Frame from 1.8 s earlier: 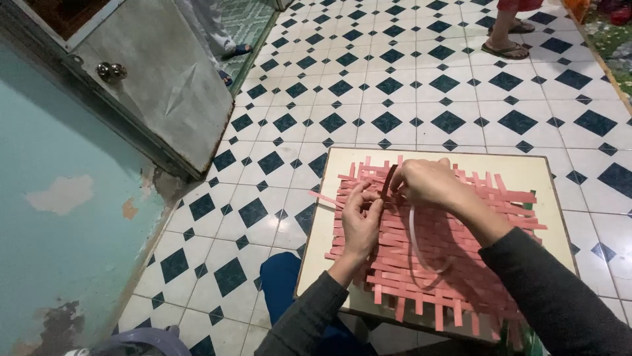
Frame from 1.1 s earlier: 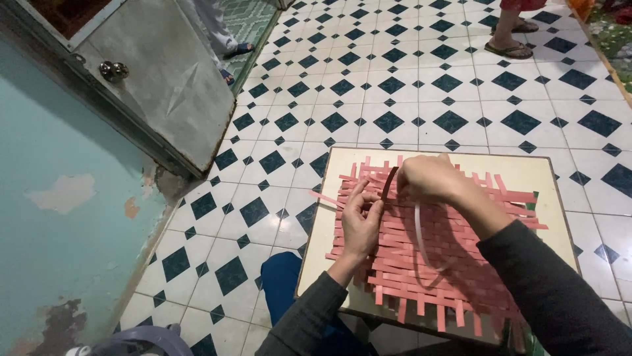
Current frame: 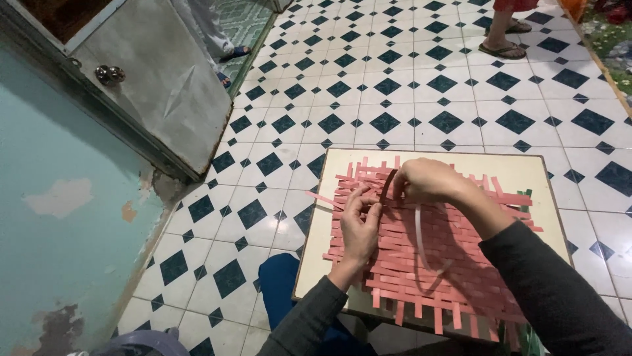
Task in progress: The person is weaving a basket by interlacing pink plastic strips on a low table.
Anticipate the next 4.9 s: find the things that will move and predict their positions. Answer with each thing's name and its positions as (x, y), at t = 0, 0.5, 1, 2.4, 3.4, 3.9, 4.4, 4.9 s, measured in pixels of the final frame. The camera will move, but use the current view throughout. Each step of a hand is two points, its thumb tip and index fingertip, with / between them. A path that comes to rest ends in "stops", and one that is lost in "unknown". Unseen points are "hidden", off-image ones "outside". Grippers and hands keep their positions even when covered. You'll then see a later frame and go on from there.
right hand: (409, 193)/(394, 205) (405, 192)/(393, 186) (400, 196)/(392, 191) (397, 191)/(385, 187) (388, 195)/(384, 194) (390, 190)/(386, 177) (392, 191)/(386, 188) (388, 193)/(386, 191)

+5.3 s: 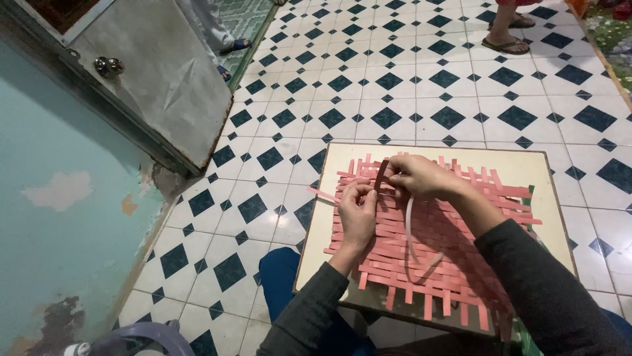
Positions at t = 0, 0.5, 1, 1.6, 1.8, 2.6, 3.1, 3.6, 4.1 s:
pink woven strip panel: (440, 235) (442, 235) (447, 230) (451, 234) (450, 236) (451, 235) (453, 233) stops
left hand: (374, 191)/(373, 190) (374, 190)/(372, 188) (367, 192)/(365, 178) (371, 201)/(370, 202) (371, 205)/(371, 200) (376, 219)/(379, 209) (381, 218)/(377, 209) (377, 231)/(382, 204) (381, 235)/(383, 210)
right hand: (392, 180)/(388, 184) (409, 161)/(397, 158) (552, 231)/(569, 215) (516, 249)/(512, 237) (514, 249)/(514, 237) (514, 250)/(524, 234) (516, 253)/(525, 237) (518, 251)/(529, 234) (518, 249)/(530, 231)

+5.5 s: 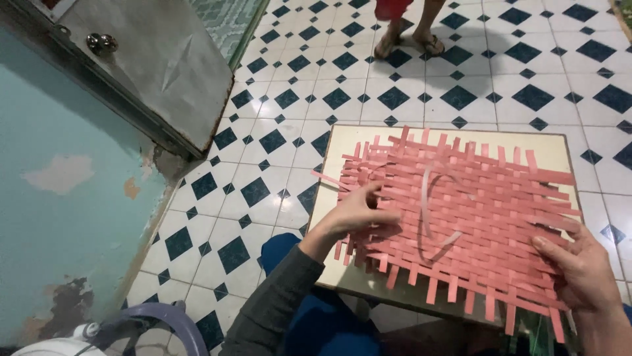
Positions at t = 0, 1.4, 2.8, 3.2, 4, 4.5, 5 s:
left hand: (400, 217)/(389, 181) (367, 196)/(369, 199) (394, 209)/(387, 203) (353, 224)/(356, 211) (381, 256)/(378, 253) (390, 268)/(391, 262) (401, 151)/(376, 166)

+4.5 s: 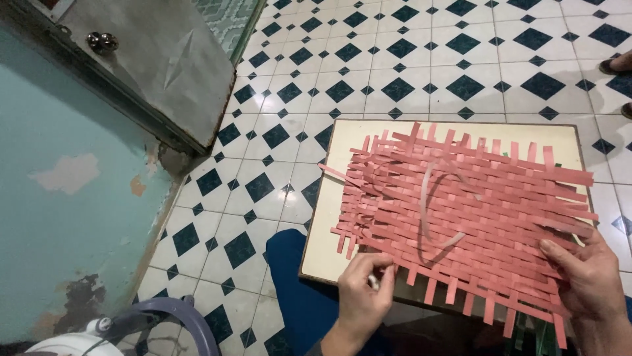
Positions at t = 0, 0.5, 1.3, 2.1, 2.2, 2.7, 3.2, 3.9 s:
left hand: (391, 267)/(392, 261) (402, 146)/(376, 163) (404, 150)/(406, 152) (425, 145)/(413, 125) (430, 137)/(428, 123) (422, 142)/(423, 130) (419, 140)/(424, 138) (408, 164)/(410, 149)
right hand: (542, 242)/(556, 221) (549, 244)/(559, 222) (454, 138)/(447, 133) (428, 162)/(435, 162) (433, 159)/(436, 160) (432, 150)/(429, 149) (431, 153)/(430, 150) (429, 162)/(431, 157)

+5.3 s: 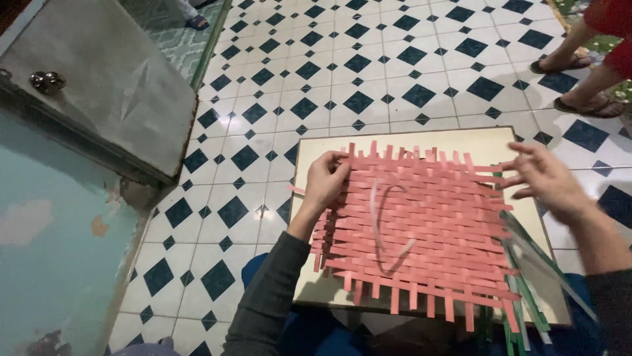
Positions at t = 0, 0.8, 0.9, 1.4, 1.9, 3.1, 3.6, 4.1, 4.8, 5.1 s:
pink woven strip panel: (423, 229) (416, 225) (418, 225) (425, 230) (420, 229) (425, 213) (418, 210) (420, 219) stops
pale translucent plastic strip: (373, 218) (373, 218) (373, 218) (373, 218) (373, 218) (373, 218) (373, 218) (377, 220) (377, 208) (373, 204)
left hand: (347, 163)/(350, 157) (344, 156)/(338, 144) (377, 146)/(378, 144) (415, 175)/(424, 163) (423, 168)/(426, 162) (409, 164)/(410, 170) (411, 161)/(414, 154) (389, 166)/(380, 156) (405, 149)/(400, 152) (398, 211)/(356, 175)
right hand: (517, 158)/(508, 146) (488, 154)/(482, 161) (486, 156)/(482, 160) (473, 167)/(486, 139) (534, 336)/(527, 344) (430, 261)/(428, 286) (428, 264)/(418, 282) (424, 272)/(420, 294) (425, 272)/(422, 282) (424, 270)/(420, 284)

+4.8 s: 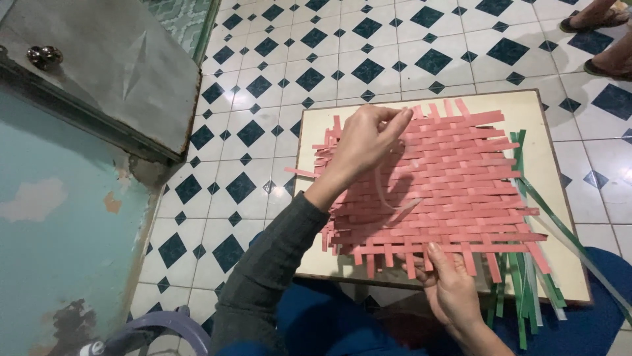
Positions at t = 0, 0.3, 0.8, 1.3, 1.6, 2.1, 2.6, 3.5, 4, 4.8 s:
pink woven strip panel: (427, 188) (425, 188) (418, 186) (419, 186) (412, 184) (419, 183) (419, 183) (420, 178) (433, 193) (435, 189)
pale translucent plastic strip: (378, 178) (374, 174) (394, 173) (414, 169) (410, 170) (408, 166) (389, 129) (415, 173) (418, 183) (447, 169)
left hand: (410, 113)/(406, 118) (399, 180)/(357, 144) (414, 220)/(415, 221) (419, 209)/(413, 226) (423, 210)/(414, 227) (407, 213)/(411, 220) (386, 134)/(389, 131) (425, 98)/(424, 117) (434, 111)/(426, 115) (461, 108)/(441, 114)
right hand: (431, 245)/(427, 255) (430, 242)/(425, 257) (423, 246)/(428, 242) (424, 246)/(417, 237) (419, 243)/(409, 235) (421, 241)/(414, 237) (418, 241)/(436, 239) (421, 235)/(407, 235) (429, 248)/(416, 249) (432, 228)/(429, 225)

